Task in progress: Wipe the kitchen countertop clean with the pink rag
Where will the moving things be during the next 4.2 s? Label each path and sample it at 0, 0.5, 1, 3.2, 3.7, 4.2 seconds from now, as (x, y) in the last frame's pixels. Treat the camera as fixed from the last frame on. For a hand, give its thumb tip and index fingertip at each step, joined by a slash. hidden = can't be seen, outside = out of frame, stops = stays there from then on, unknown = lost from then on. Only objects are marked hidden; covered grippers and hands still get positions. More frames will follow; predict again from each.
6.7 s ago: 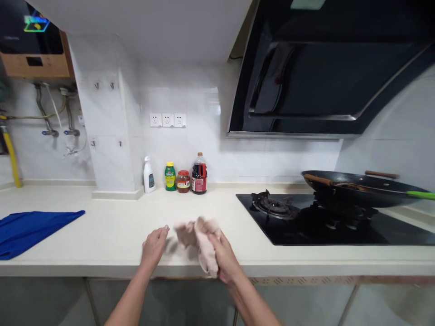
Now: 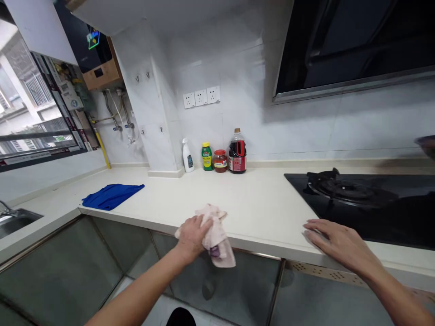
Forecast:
pink rag: (214, 235) (278, 245) (260, 232) hidden hidden outside
left hand: (205, 242)/(212, 222) (277, 247)/(281, 226) (231, 212)/(228, 208) unknown
right hand: (306, 233)/(303, 229) (287, 231)/(281, 216) (240, 245)/(240, 222) unknown

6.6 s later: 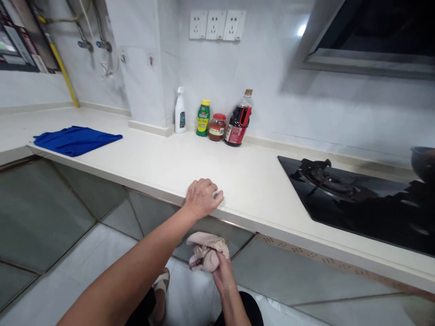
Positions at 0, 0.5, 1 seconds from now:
pink rag: (208, 251) (212, 286) (193, 265)
left hand: (219, 191)/(217, 194) (206, 279)/(205, 259) (183, 259)/(197, 261)
right hand: (216, 250)/(212, 246) (212, 259)/(213, 268) (202, 271)/(198, 259)

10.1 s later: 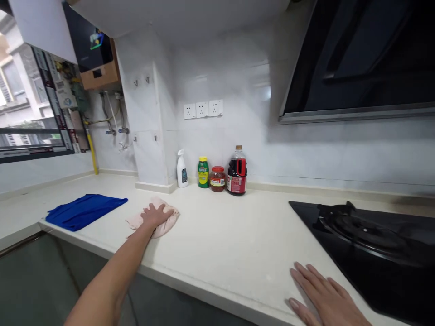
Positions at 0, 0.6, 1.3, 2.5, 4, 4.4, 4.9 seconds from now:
pink rag: (158, 219) (271, 240) (156, 221) (185, 275) (259, 306) (227, 289) (260, 251)
left hand: (175, 211)/(165, 207) (301, 254)/(290, 235) (172, 214)/(164, 208) (183, 308)/(188, 264) (248, 281)/(245, 253) (195, 248)/(195, 239) (195, 251)/(194, 243)
right hand: (292, 308)/(287, 276) (304, 284)/(300, 269) (299, 286)/(296, 279) (319, 278)/(308, 269) (268, 300)/(270, 275) (211, 273)/(212, 256) unknown

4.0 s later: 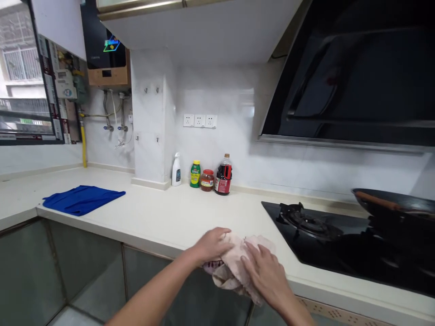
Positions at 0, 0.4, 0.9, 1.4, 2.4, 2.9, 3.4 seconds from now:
pink rag: (236, 263) (215, 255) (239, 233) (254, 219) (230, 219) (268, 217) (269, 219)
left hand: (230, 246)/(229, 231) (191, 230)/(190, 224) (190, 232)/(189, 227) (190, 229)/(189, 227) (190, 228)/(188, 227) (191, 230)/(189, 228) (188, 225)/(186, 225)
right hand: (242, 258)/(244, 245) (204, 244)/(204, 235) unknown

